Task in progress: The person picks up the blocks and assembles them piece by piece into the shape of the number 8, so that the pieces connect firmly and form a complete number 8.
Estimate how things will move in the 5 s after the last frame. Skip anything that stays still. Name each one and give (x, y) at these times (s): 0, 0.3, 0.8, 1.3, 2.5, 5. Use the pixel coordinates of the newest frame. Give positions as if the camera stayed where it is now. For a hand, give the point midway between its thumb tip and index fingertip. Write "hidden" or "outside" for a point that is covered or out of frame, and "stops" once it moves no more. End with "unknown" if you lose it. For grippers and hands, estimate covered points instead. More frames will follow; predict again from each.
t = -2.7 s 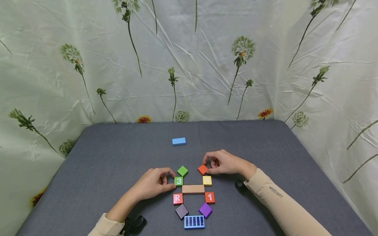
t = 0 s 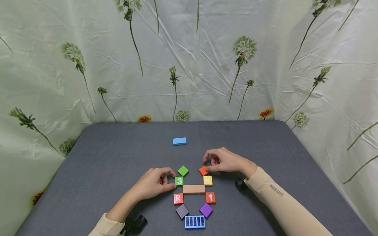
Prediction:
right hand: (203, 167) (197, 157) (189, 143) (183, 140) (201, 169) (205, 170)

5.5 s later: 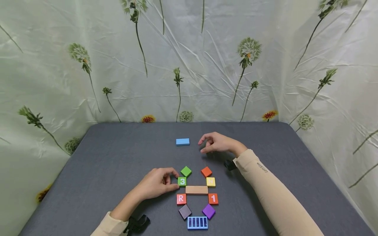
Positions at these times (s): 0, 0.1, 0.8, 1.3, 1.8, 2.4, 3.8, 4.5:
plain light blue rectangular block: (182, 142) (182, 142) (182, 142) (183, 142) (185, 142) (189, 144) (195, 160) (196, 163)
right hand: (199, 149) (197, 147) (187, 141) (185, 142) (187, 142) (192, 145) (198, 161) (198, 163)

